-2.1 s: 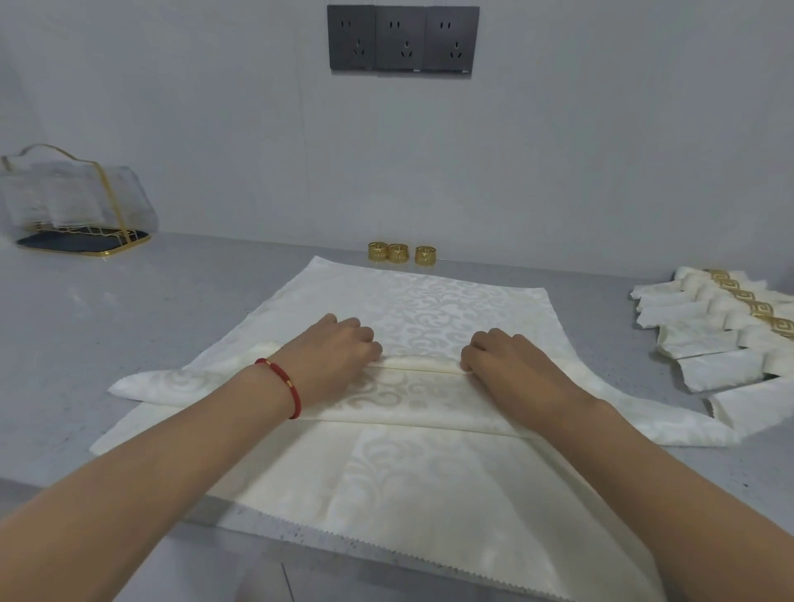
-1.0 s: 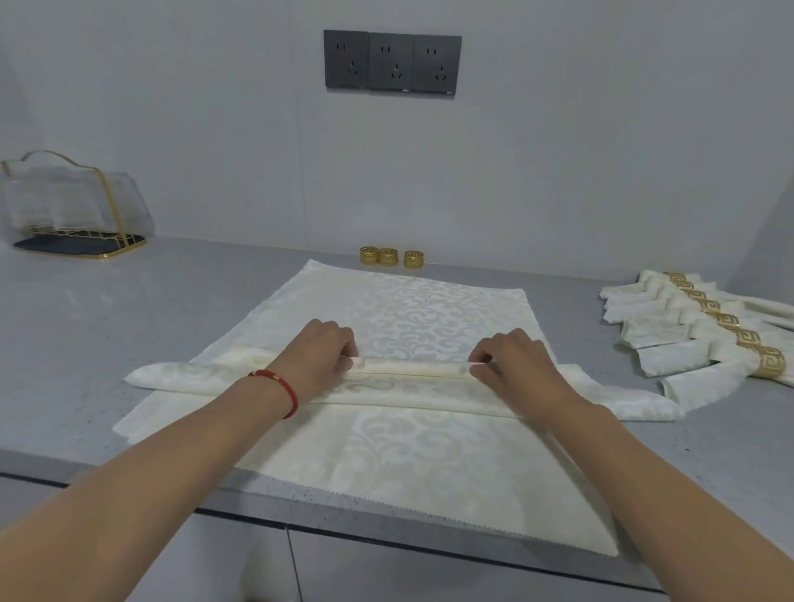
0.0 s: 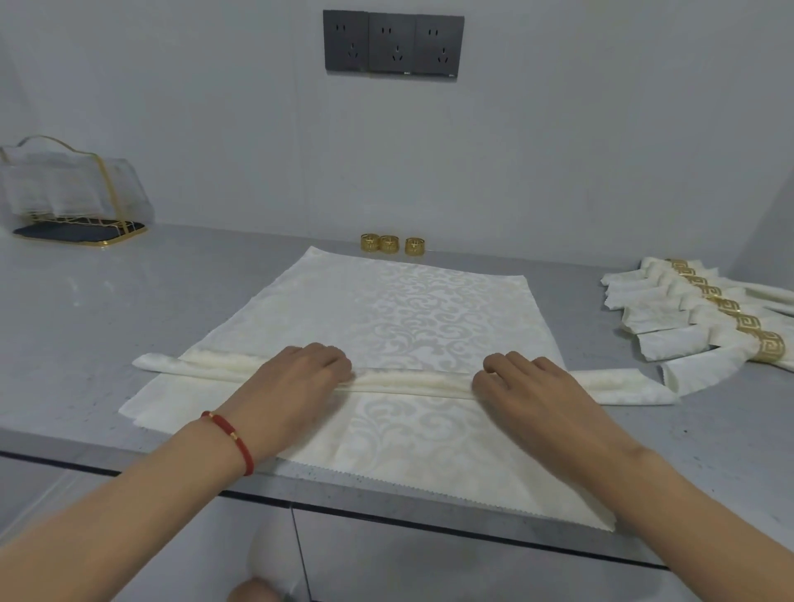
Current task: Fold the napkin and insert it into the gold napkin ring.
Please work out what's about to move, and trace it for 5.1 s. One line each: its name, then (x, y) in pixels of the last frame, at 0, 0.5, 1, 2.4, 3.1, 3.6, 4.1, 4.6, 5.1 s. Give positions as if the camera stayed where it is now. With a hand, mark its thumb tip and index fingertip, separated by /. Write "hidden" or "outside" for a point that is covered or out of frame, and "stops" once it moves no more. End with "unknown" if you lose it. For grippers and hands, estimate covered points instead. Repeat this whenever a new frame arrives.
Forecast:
cream patterned napkin: (409, 382) (413, 387) (392, 387) (413, 389) (435, 388) (430, 387) (417, 392) (420, 387) (424, 378)
left hand: (315, 397)/(335, 390) (374, 407)/(373, 388) (365, 398)/(364, 398) (384, 387)/(391, 382) (400, 380)/(376, 378) (404, 380)/(378, 380) (405, 380)/(378, 376) (413, 380)/(397, 373) (421, 380)/(417, 369)
right hand: (544, 395)/(502, 400) (493, 383)/(494, 393) (402, 359)/(420, 330) (412, 352)/(395, 338) (470, 381)/(486, 382) (477, 370)/(457, 381) (430, 375)/(453, 380) (424, 378)/(437, 359) (432, 376)/(430, 368)

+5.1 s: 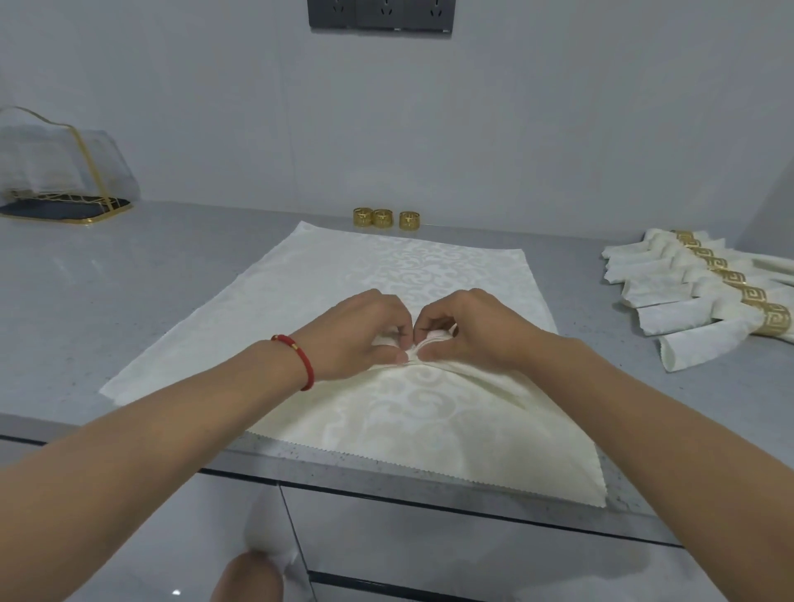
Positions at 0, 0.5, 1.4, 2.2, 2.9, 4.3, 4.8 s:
cream patterned napkin: (413, 355) (415, 353) (384, 258) (368, 254) (419, 257) (428, 259) (437, 265)
gold napkin ring: (409, 220) (409, 220) (409, 220) (417, 199) (478, 260) (450, 259) (458, 266)
left hand: (409, 358)/(405, 346) (411, 356)/(407, 347) (332, 266)/(333, 260) (314, 286)/(318, 268) (356, 277)/(358, 263) (393, 265)/(400, 270) (405, 263)/(410, 273)
right hand: (422, 353)/(419, 345) (423, 351)/(421, 350) (442, 240)/(443, 259) (421, 204)/(422, 210) (476, 266)/(488, 258) (461, 261)/(452, 268) (454, 263)/(452, 272)

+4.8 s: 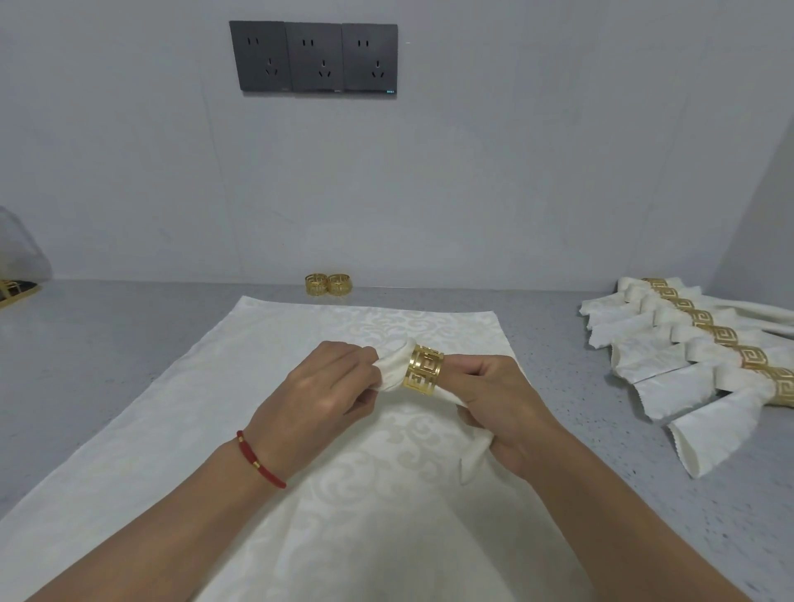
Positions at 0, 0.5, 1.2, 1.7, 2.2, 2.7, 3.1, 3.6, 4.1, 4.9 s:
cream patterned napkin: (397, 366) (382, 381) (393, 366) (383, 374) (401, 372) (546, 414) (749, 445) (789, 418) (771, 409) (775, 410)
gold napkin ring: (423, 370) (401, 380) (366, 365) (399, 368) (420, 367) (570, 415) (790, 450) outside outside outside
left hand: (357, 367)/(365, 379) (404, 381)/(414, 339) (373, 370)/(376, 347) (370, 359)/(370, 344) (385, 358)/(373, 351) (589, 432)/(584, 403) (740, 434)/(704, 449) (786, 397)/(757, 399) (766, 394)/(751, 393) (394, 429)/(389, 412)
right hand: (417, 364)/(416, 374) (399, 375)/(399, 381) (424, 353)/(416, 360) (429, 352)/(436, 363) (443, 352)/(470, 372) (607, 391)/(628, 405) outside outside outside (490, 437)/(490, 425)

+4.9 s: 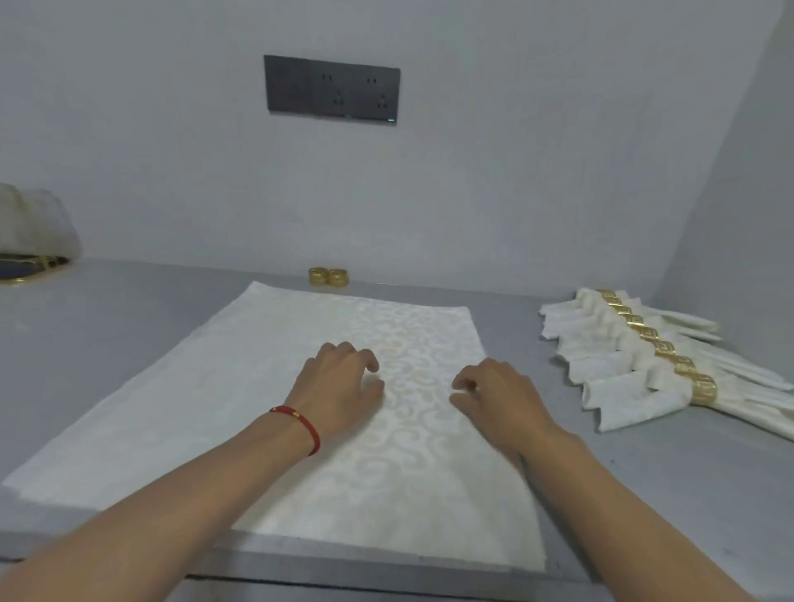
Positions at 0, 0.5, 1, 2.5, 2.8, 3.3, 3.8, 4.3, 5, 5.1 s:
cream patterned napkin: (292, 379) (298, 378) (317, 393) (366, 426) (334, 443) (323, 453) (345, 406) (355, 380) (361, 393) (364, 397)
left hand: (380, 378)/(377, 368) (365, 392)/(363, 403) (366, 397)/(362, 401) (336, 424)/(326, 446) (333, 485)/(319, 480) (304, 444)/(274, 470) (328, 340)/(340, 345) (318, 315)/(324, 322) (364, 325)/(369, 316) (364, 325)/(369, 317)
right hand: (453, 391)/(455, 385) (474, 390)/(471, 398) (466, 359)/(467, 365) (481, 498)/(449, 456) (450, 418)/(411, 437) (399, 491)/(396, 437) (402, 378)/(391, 348) (401, 319)/(392, 295) (381, 311)/(383, 311) (382, 305)/(380, 302)

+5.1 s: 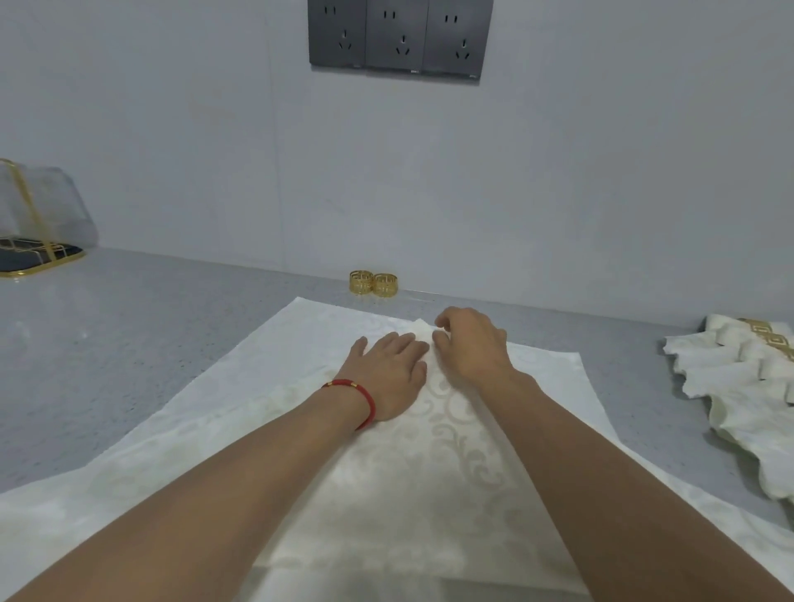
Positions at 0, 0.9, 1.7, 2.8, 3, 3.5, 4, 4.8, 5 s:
left hand: (419, 359)/(425, 345) (402, 323)/(413, 325) (390, 343)/(415, 350) (392, 355)/(406, 363) (396, 361)/(400, 357) (370, 368)/(386, 380) (365, 362)/(379, 360) (363, 374)/(371, 380) (350, 391)/(372, 395)
right hand: (443, 331)/(440, 325) (444, 356)/(420, 348) (449, 349)/(428, 347) (441, 361)/(438, 360) (442, 366)/(449, 366) (469, 376)/(457, 385) (469, 375)/(466, 376) (501, 394)/(489, 395) (508, 413)/(485, 408)

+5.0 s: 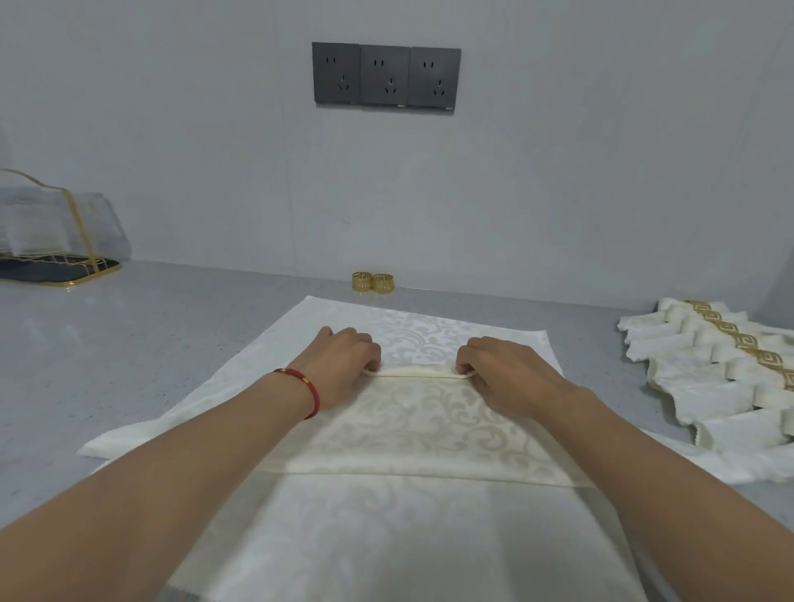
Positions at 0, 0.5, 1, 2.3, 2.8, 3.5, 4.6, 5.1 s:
cream patterned napkin: (417, 422) (418, 421) (417, 424) (420, 431) (415, 434) (416, 446) (426, 471) (423, 474)
left hand: (358, 360)/(376, 364) (356, 361)/(363, 363) (351, 368)/(364, 372) (323, 385)/(352, 383) (330, 398)/(343, 403) (325, 419)/(340, 420) (346, 454)/(356, 469) (321, 492)/(362, 464)
right hand: (484, 374)/(466, 372) (488, 370)/(472, 367) (486, 369)/(488, 387) (503, 407)/(486, 401) (497, 405)/(500, 415) (506, 434)/(498, 437) (518, 484)/(496, 463) (556, 530)/(521, 509)

